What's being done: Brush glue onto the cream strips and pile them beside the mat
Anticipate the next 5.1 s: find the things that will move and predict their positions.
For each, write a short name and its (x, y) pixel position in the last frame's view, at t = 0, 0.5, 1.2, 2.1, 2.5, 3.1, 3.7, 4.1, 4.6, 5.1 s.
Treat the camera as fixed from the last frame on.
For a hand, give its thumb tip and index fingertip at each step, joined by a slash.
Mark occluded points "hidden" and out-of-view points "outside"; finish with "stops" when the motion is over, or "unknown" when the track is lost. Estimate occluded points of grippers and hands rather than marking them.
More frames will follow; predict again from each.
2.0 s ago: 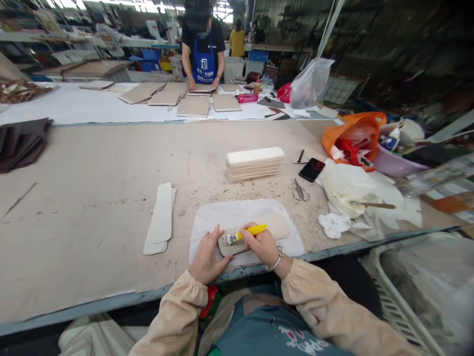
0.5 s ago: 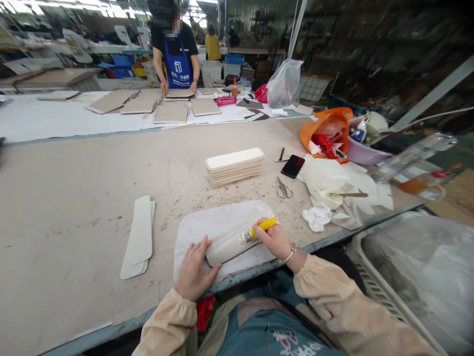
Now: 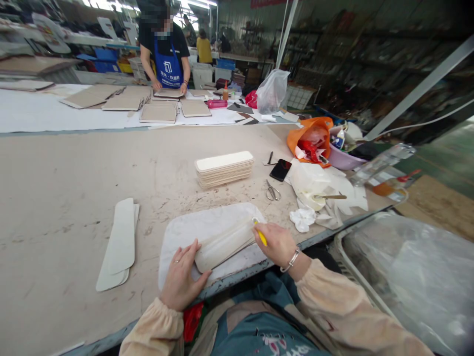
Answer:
yellow-handled glue brush: (260, 234) (233, 246) (220, 273) (216, 256) (219, 255) (249, 239) (251, 241) (245, 242) (243, 256) (300, 235)
left hand: (205, 269)/(197, 242) (206, 270)/(196, 242) (205, 270)/(195, 242) (206, 273)/(192, 241) (206, 272)/(194, 241) (206, 270)/(195, 241) (206, 270)/(196, 241) (205, 270)/(196, 241) (204, 270)/(198, 242) (148, 254)/(135, 246)
right hand: (257, 234)/(254, 233) (230, 243)/(227, 250) (217, 273)/(216, 271) (214, 256)/(212, 262) (220, 250)/(219, 256) (246, 237)/(244, 241) (251, 244)/(249, 243) (243, 247)/(242, 247) (243, 254)/(240, 253) (296, 237)/(292, 233)

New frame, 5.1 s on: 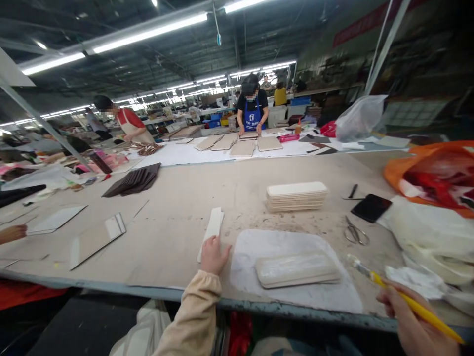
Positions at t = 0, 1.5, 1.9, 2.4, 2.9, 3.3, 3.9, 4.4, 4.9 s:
yellow-handled glue brush: (400, 295) (379, 288) (340, 253) (337, 254) (342, 255) (356, 260) (398, 275) (424, 284) (395, 273)
beige backing strip: (296, 269) (296, 269) (296, 269) (296, 269) (296, 269) (306, 264) (323, 268) (343, 275) (320, 269)
cream strip: (213, 230) (311, 299) (291, 264) (292, 267) (291, 267) (303, 263) (312, 263) (331, 267) (310, 262)
left hand: (230, 248)/(223, 239) (284, 299)/(279, 300) (268, 265)/(260, 255) (268, 266)/(260, 259) (269, 265)/(259, 257) (279, 252)/(273, 250) (277, 247)/(279, 242) (286, 255)/(292, 247) (282, 258)/(284, 248)
right hand: (391, 293)/(385, 288) (356, 288)/(370, 286) (328, 257)/(332, 252) (325, 261)/(328, 251) (329, 262)/(333, 252) (336, 265)/(345, 257) (374, 276)/(390, 275) (391, 280)/(410, 279) (379, 274)/(394, 274)

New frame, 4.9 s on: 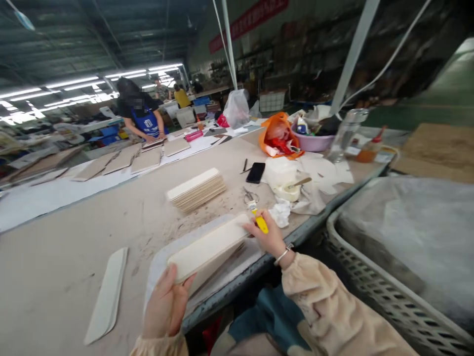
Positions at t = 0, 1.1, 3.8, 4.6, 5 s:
yellow-handled glue brush: (258, 218) (256, 217) (307, 177) (296, 187) (208, 253)
cream strip: (209, 247) (214, 245) (192, 183) stops
right hand: (249, 225)/(259, 218) (246, 220)/(255, 219) (302, 174)/(304, 187) (304, 179)/(304, 191) (205, 249)/(210, 251)

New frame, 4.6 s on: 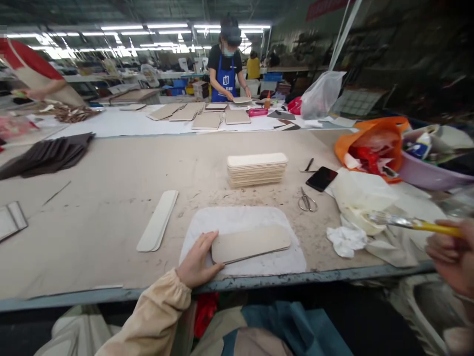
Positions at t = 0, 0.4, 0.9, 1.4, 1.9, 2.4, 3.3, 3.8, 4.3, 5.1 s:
yellow-handled glue brush: (416, 224) (262, 240) (247, 242) (303, 233) (245, 243) (245, 256) (315, 242) (313, 239) (328, 238) (336, 248)
left hand: (221, 263)/(218, 233) (220, 263)/(217, 231) (220, 262)/(215, 229) (220, 259)/(218, 231) (222, 263)/(216, 230) (222, 262)/(218, 231) (222, 261)/(222, 233) (221, 261)/(221, 233) (213, 259)/(206, 228) (154, 230)/(146, 220)
right hand: (443, 222)/(431, 236) (263, 236)/(262, 239) (244, 240)/(243, 242) (298, 229)/(296, 233) (244, 238)/(243, 243) (244, 252)/(243, 255) (306, 238)/(304, 240) (305, 233)/(303, 235) (326, 236)/(326, 240) (328, 244)/(327, 240)

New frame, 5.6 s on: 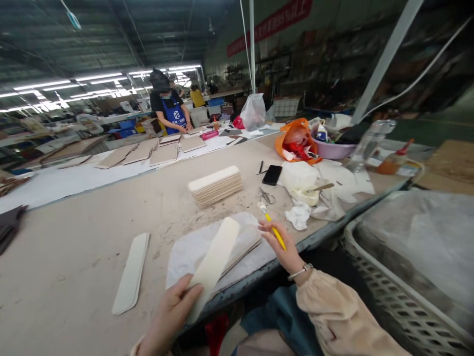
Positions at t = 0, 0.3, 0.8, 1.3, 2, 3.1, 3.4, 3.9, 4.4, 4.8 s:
yellow-handled glue brush: (272, 225) (273, 228) (260, 222) (255, 222) (242, 247) (261, 219) (257, 224) (259, 227) (260, 222) (255, 226)
beige backing strip: (237, 249) (237, 249) (237, 249) (237, 249) (224, 258) (230, 257) (237, 252) stops
cream strip: (213, 265) (240, 275) (226, 253) (225, 256) (223, 256) (229, 256) (235, 251) stops
left hand: (199, 286)/(200, 287) (226, 297)/(229, 288) (201, 270)/(197, 265) (199, 273)/(194, 265) (202, 270)/(196, 268) (211, 257)/(207, 243) (225, 273)/(223, 251) (224, 273)/(222, 253) stops
right hand: (266, 235)/(265, 229) (261, 239)/(268, 234) (251, 229)/(255, 225) (249, 229)/(250, 225) (237, 255)/(238, 253) (250, 228)/(256, 223) (252, 230)/(252, 227) (253, 233)/(253, 227) (254, 233)/(254, 227) (254, 233)/(249, 231)

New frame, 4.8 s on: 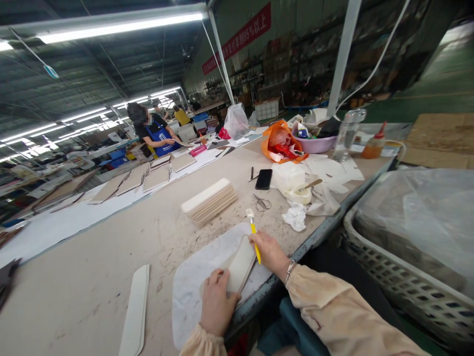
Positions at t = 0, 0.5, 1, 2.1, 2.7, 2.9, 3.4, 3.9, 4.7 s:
yellow-handled glue brush: (255, 236) (255, 238) (257, 227) (261, 195) (236, 172) (231, 169) (237, 172) (256, 232) (215, 285)
beige backing strip: (241, 268) (240, 269) (234, 270) (250, 244) (205, 200) (203, 194) (205, 194) hidden hidden
cream strip: (239, 266) (238, 267) (233, 268) (250, 243) (205, 199) (202, 192) (205, 192) hidden hidden
beige backing strip: hidden hidden hidden (229, 259) (229, 259) (229, 259) (229, 259) (226, 272) (220, 275)
left hand: (233, 295)/(228, 274) (233, 295)/(228, 274) (231, 278)/(228, 267) (250, 264)/(254, 261) (189, 210)/(187, 210) (183, 197)/(182, 197) (185, 206)/(181, 204) (230, 314)/(214, 280) (214, 312)/(190, 279)
right hand: (255, 244)/(249, 244) (252, 251)/(250, 245) (243, 240)/(254, 231) (250, 205)/(258, 199) (228, 180)/(233, 175) (224, 177)/(226, 172) (230, 180)/(234, 177) (252, 241)/(250, 238) (211, 279)/(212, 287)

